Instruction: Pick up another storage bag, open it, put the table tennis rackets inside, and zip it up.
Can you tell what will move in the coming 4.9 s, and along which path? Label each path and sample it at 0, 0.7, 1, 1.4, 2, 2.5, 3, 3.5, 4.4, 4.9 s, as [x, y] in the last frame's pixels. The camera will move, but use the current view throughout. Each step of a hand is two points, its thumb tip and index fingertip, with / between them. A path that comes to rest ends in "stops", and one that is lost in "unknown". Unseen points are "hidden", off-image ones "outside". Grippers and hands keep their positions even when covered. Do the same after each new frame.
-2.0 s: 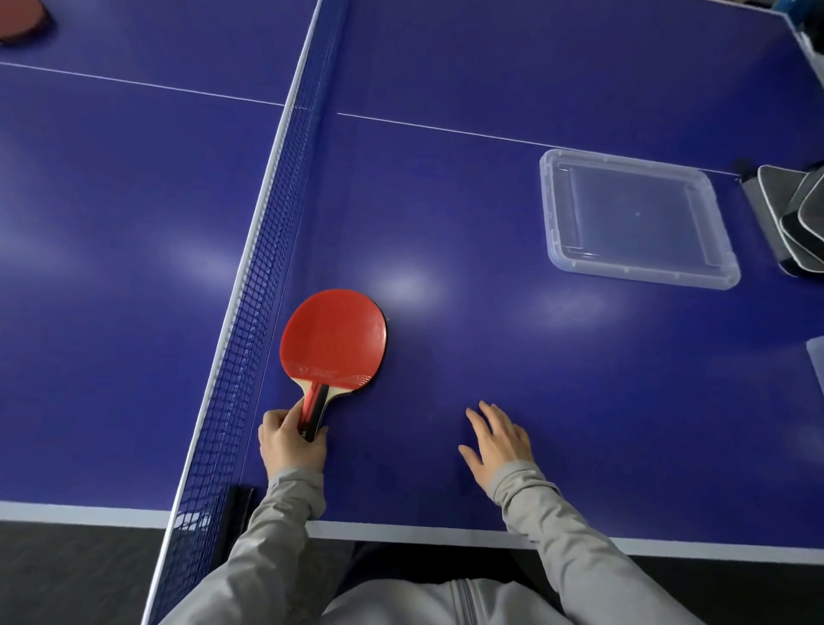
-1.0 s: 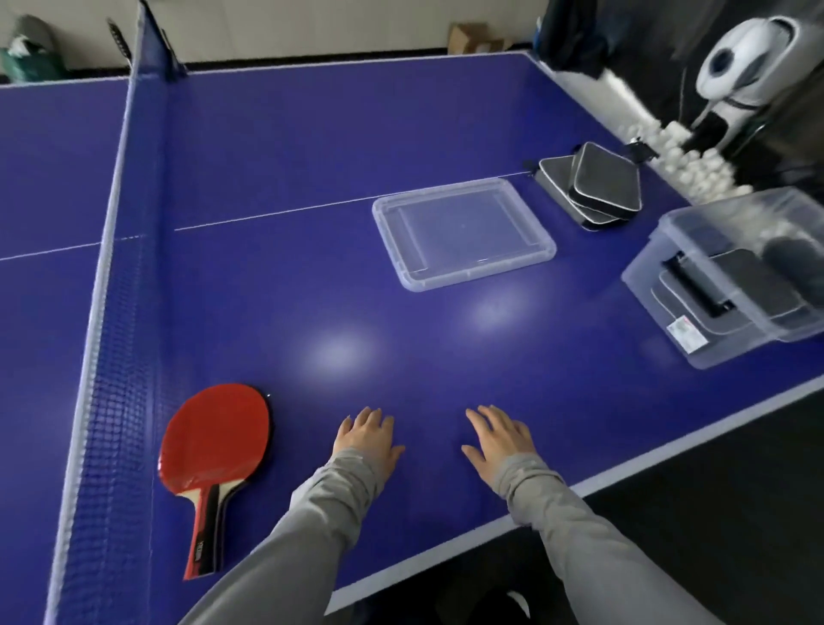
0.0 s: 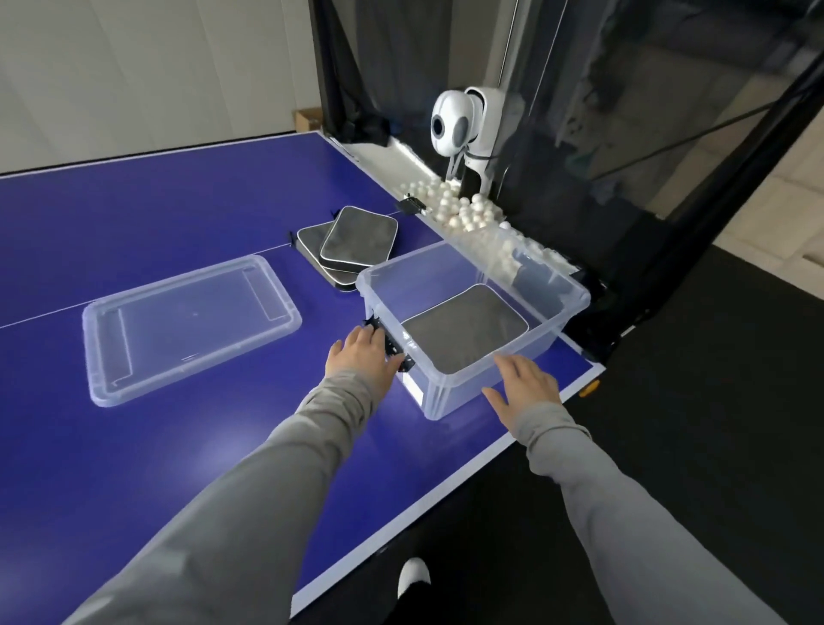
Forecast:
gray zippered racket bag with white piping: [359, 238] [359, 238] [359, 238] [359, 238] [358, 243] [370, 225] [412, 219] [429, 285] [179, 465] [105, 479]
left hand: [399, 350]/[377, 324] [391, 272]/[359, 260] [387, 275]/[357, 268] [388, 276]/[360, 277] [389, 265]/[363, 278] [389, 267]/[362, 277] [363, 259]/[346, 261] [393, 259]/[377, 260] [165, 448]/[118, 427] [87, 475]/[79, 438]
right hand: [487, 386]/[496, 352] [469, 263]/[468, 244] [443, 240]/[439, 225] [403, 234]/[409, 239] [374, 242]/[391, 249] [387, 213]/[396, 214] [442, 203]/[438, 205] [461, 262]/[453, 251] [214, 346]/[200, 343] [95, 395]/[103, 396]

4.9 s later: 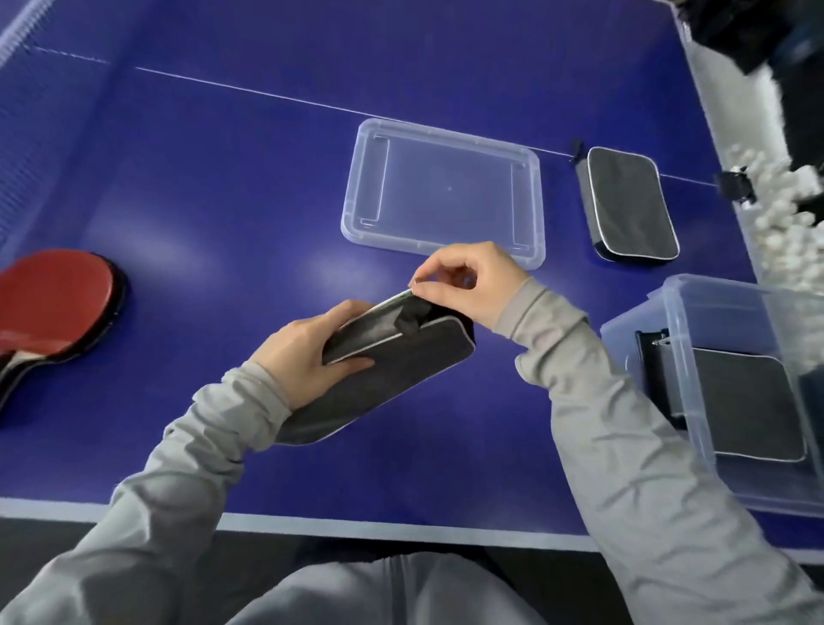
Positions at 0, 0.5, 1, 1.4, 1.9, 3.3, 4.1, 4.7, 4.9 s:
gray zippered racket bag with white piping: [376, 367] [372, 387] [358, 376] [383, 430] [381, 396] [347, 363] [405, 376] [421, 375] [402, 375]
left hand: [372, 362]/[375, 315] [372, 372]/[365, 323] [323, 342]/[313, 302] [337, 372]/[334, 351] [326, 356]/[318, 350] [302, 361]/[279, 377] [352, 350]/[358, 351] [425, 376]/[410, 343] [334, 366]/[328, 336]
right hand: [412, 287]/[415, 291] [446, 286]/[443, 285] [494, 319]/[493, 315] [494, 346]/[491, 343] [483, 390]/[482, 390] [385, 473]/[386, 469] [476, 376]/[458, 377] [437, 394]/[440, 373] [472, 389]/[476, 370]

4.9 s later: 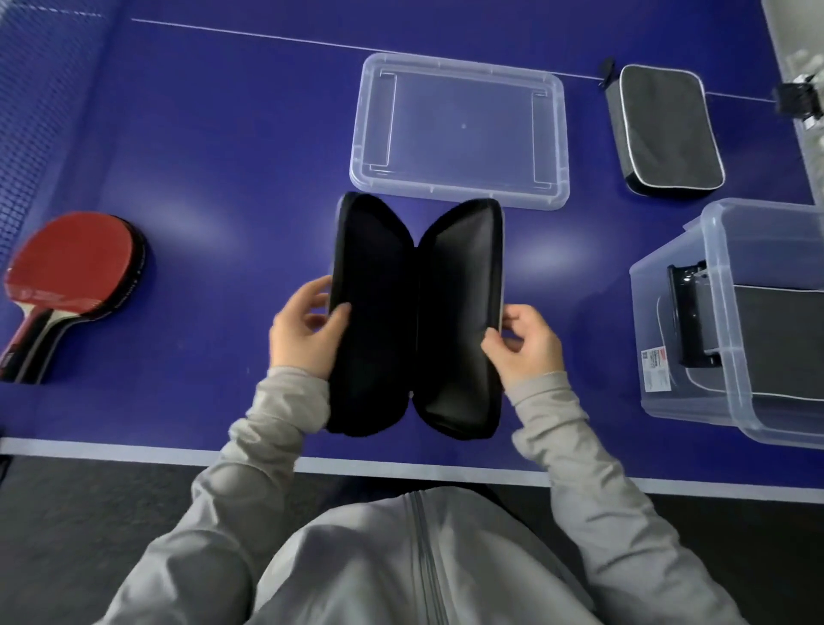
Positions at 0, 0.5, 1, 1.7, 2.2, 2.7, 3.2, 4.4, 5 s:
stacked pair of red table tennis rackets: [71, 276] [71, 276] [71, 276] [71, 276] [71, 276] [76, 275] [82, 275] [432, 305] [454, 318]
gray zippered racket bag with white piping: [415, 318] [392, 339] stops
left hand: [345, 310]/[337, 281] [283, 345]/[273, 322] [286, 343]/[262, 310] [357, 367]/[335, 318] [250, 357]/[237, 317] [66, 352]/[11, 334] [62, 353]/[37, 348] [430, 386]/[412, 389] [460, 393]/[439, 393]
right hand: [487, 330]/[491, 311] [507, 356]/[512, 347] [510, 360]/[519, 352] [439, 379]/[445, 332] [435, 369]/[460, 328] [424, 370]/[452, 337] [420, 373]/[448, 341] [504, 377]/[520, 341] [506, 381]/[517, 342]

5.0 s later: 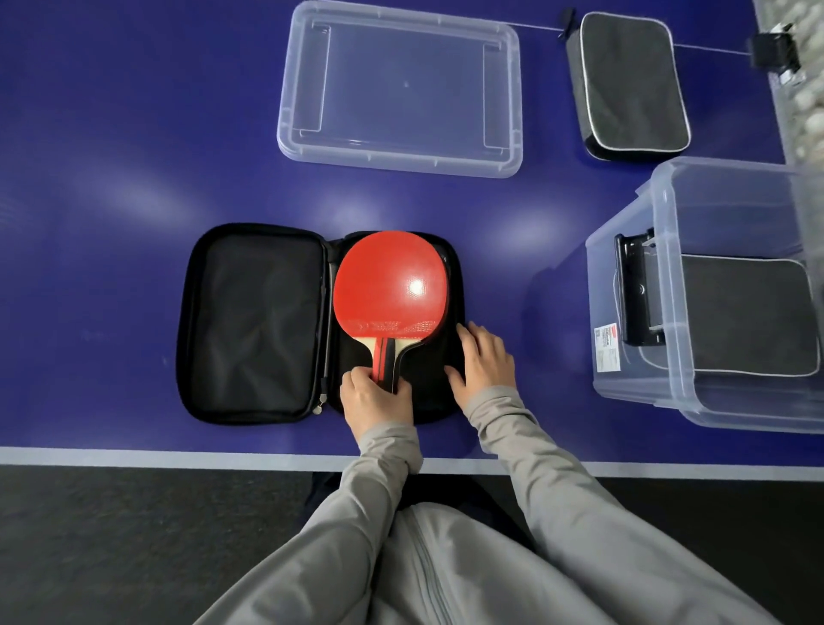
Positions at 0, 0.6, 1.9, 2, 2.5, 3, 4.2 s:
gray zippered racket bag with white piping: [323, 323] [323, 323] [318, 321] [318, 321] [383, 304] [407, 325] [393, 273]
left hand: [398, 380]/[375, 380] [392, 419]/[374, 385] [182, 382]/[167, 358] [214, 382]/[196, 353] [341, 371]/[334, 347] [366, 311]/[337, 307] [374, 274]/[341, 291]
right hand: [450, 365]/[462, 322] [453, 381]/[467, 339] [449, 377]/[464, 340] [436, 357]/[450, 325] [415, 325]/[436, 313] [460, 343]/[471, 338] [436, 379]/[453, 383]

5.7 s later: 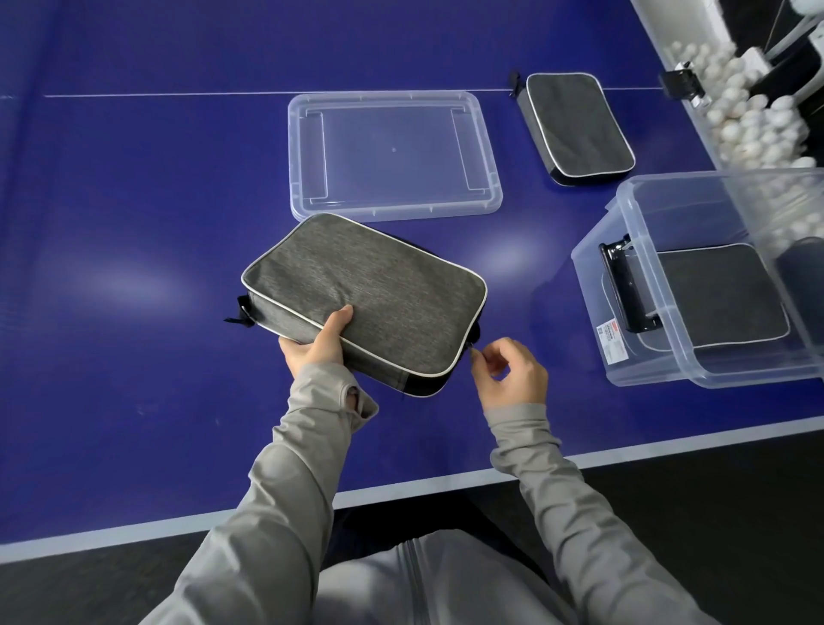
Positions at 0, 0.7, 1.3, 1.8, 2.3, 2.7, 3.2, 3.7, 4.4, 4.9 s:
gray zippered racket bag with white piping: [366, 300] [377, 330] [405, 342] [388, 349] [377, 348] [380, 356] [372, 346] [356, 318] [389, 235] [562, 291]
left hand: [346, 302]/[313, 317] [345, 340]/[321, 323] [375, 359]/[353, 297] [370, 369]/[357, 287] [360, 361]/[358, 296] [372, 362]/[371, 305] [368, 353]/[356, 293] [302, 316]/[306, 282] [374, 279]/[353, 255] [398, 312]/[418, 295]
right hand: [473, 351]/[486, 366] [488, 320]/[494, 321] [497, 285]/[494, 278] [504, 267]/[501, 261] [488, 258]/[486, 251] [468, 245]/[458, 240] [436, 249]/[446, 224] [414, 295]/[417, 267] [490, 297]/[520, 270] [683, 360]/[711, 321]

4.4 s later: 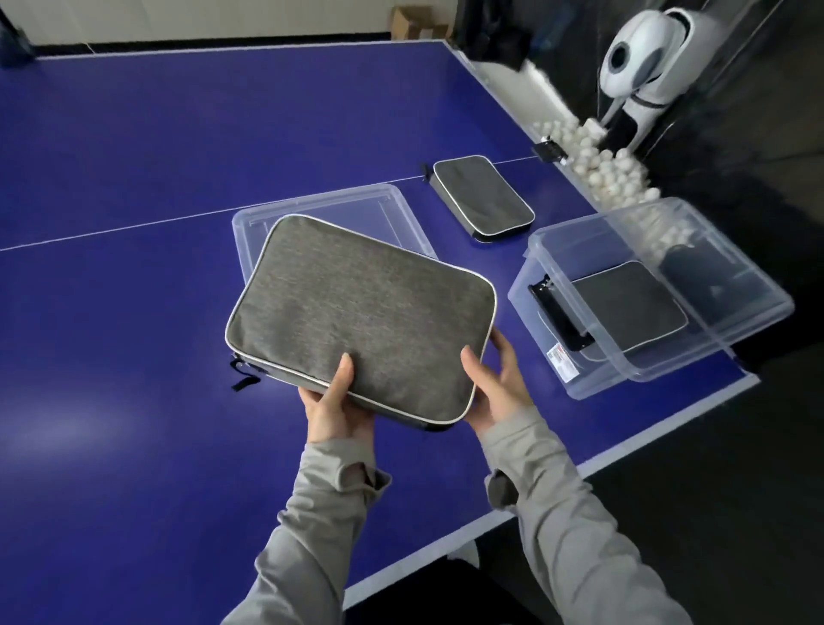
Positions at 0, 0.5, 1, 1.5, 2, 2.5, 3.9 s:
gray zippered racket bag with white piping: [362, 320] [511, 333] [714, 388] [732, 292] [684, 264] [630, 296] [671, 295]
left hand: [357, 359]/[332, 342] [388, 382]/[399, 363] [619, 425]/[578, 363] [647, 320]/[624, 289] [647, 288]/[598, 269] [612, 320]/[562, 307] [617, 324]/[586, 303]
right hand: [458, 351]/[474, 323] [615, 365]/[624, 330] [823, 381]/[810, 342] [816, 269]/[809, 251] [733, 250]/[732, 231] [675, 299]/[666, 266] [634, 300]/[616, 271]

